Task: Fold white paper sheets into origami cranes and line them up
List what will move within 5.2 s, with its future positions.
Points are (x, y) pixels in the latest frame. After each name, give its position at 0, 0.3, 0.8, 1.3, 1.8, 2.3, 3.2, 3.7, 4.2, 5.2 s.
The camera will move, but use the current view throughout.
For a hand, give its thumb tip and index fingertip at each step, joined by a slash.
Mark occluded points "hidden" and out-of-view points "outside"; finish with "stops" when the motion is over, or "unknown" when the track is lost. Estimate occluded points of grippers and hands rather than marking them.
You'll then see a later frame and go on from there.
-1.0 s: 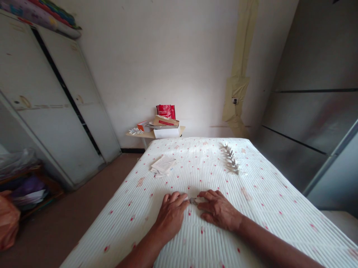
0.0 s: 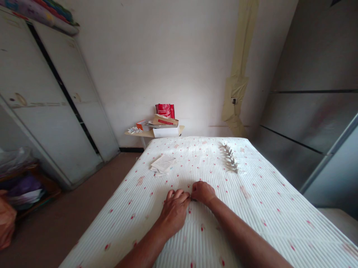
left hand: (185, 205)/(193, 201) (186, 205)/(193, 202) (187, 204)/(194, 202) (185, 208)/(193, 199) (186, 206)/(194, 199) (188, 197)/(190, 199) unknown
right hand: (196, 196)/(193, 194) (200, 196)/(197, 195) (198, 197)/(197, 197) (202, 198)/(199, 199) (199, 196)/(197, 196) (209, 193)/(207, 196) (207, 194)/(206, 197) (208, 194)/(206, 197) (197, 191)/(197, 191) (193, 190)/(196, 198)

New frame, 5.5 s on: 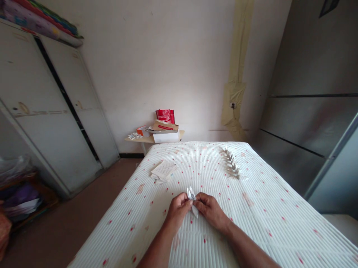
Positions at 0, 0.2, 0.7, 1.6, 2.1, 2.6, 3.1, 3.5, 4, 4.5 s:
partly folded white paper crane: (192, 201) (193, 202) (193, 203) (192, 202) (192, 202) (191, 202) (190, 198) (190, 199) (187, 200) (186, 198)
left hand: (194, 201)/(192, 203) (195, 201)/(193, 204) (195, 203)/(192, 205) (193, 202)/(192, 204) (192, 200)/(191, 203) (193, 200)/(192, 203) (192, 200)/(190, 204) (192, 200)/(187, 207) (189, 198)/(187, 203) (186, 195)/(183, 203)

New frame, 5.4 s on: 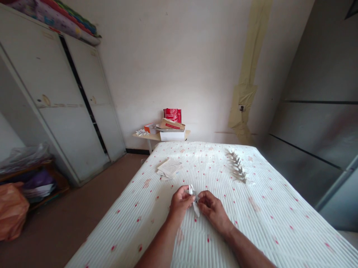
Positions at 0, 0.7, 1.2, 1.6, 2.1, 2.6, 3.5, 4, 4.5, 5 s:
partly folded white paper crane: (194, 201) (194, 204) (195, 207) (195, 210) (195, 211) (196, 211) (194, 206) (194, 206) (194, 207) (194, 204)
left hand: (195, 196)/(192, 190) (193, 195)/(190, 184) (191, 200)/(194, 190) (189, 209)/(195, 209) (190, 211)/(195, 211) (190, 212)/(197, 210) (191, 206)/(190, 211) (191, 204)/(190, 209) (189, 206)/(190, 207) (188, 204)/(191, 206)
right hand: (199, 203)/(199, 200) (200, 208)/(195, 199) (199, 208)/(191, 207) (199, 210)/(193, 212) (201, 210)/(193, 210) (203, 215)/(196, 210) (203, 211)/(196, 207) (199, 203)/(196, 206) stops

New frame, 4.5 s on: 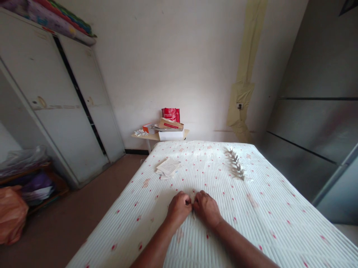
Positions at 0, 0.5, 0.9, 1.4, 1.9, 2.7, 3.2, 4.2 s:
left hand: (188, 205)/(190, 206) (187, 203)/(190, 204) (188, 203)/(189, 204) (189, 205)/(192, 206) (190, 212)/(195, 214) (189, 210)/(193, 215) (189, 210)/(193, 213) (188, 212)/(195, 211)
right hand: (198, 200)/(196, 202) (198, 202)/(197, 204) (199, 202)/(197, 201) (200, 202)/(197, 202) (198, 195)/(193, 193) (195, 198)/(194, 202) (194, 196)/(194, 200) (199, 205)/(196, 208)

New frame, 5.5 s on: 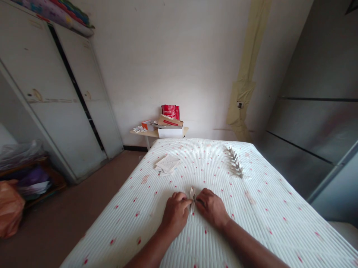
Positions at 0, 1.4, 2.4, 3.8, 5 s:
left hand: (184, 207)/(194, 203) (193, 192)/(192, 193) (186, 195)/(190, 193) (191, 203)/(194, 205) (191, 194)/(191, 197)
right hand: (200, 200)/(198, 204) (202, 195)/(197, 195) (197, 205)/(197, 208) (200, 199)/(196, 202) (199, 194)/(198, 197)

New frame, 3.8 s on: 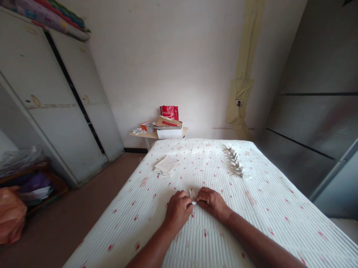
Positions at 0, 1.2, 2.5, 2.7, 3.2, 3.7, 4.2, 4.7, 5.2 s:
partly folded white paper crane: (192, 198) (194, 198) (193, 194) (194, 192) (193, 192) (192, 191) (193, 194) (192, 190) (193, 194)
left hand: (190, 205)/(193, 207) (190, 196)/(191, 199) (189, 201)/(191, 204) (191, 207)/(196, 208) (191, 210)/(197, 205) (192, 210)/(198, 203) (194, 212)/(198, 203) stops
right hand: (199, 201)/(195, 204) (199, 196)/(198, 199) (199, 195)/(198, 195) (199, 194)/(199, 195) (197, 192)/(199, 193) (197, 185)/(200, 189) (193, 191)/(196, 189) (194, 180)/(198, 185) (192, 187)/(196, 185)

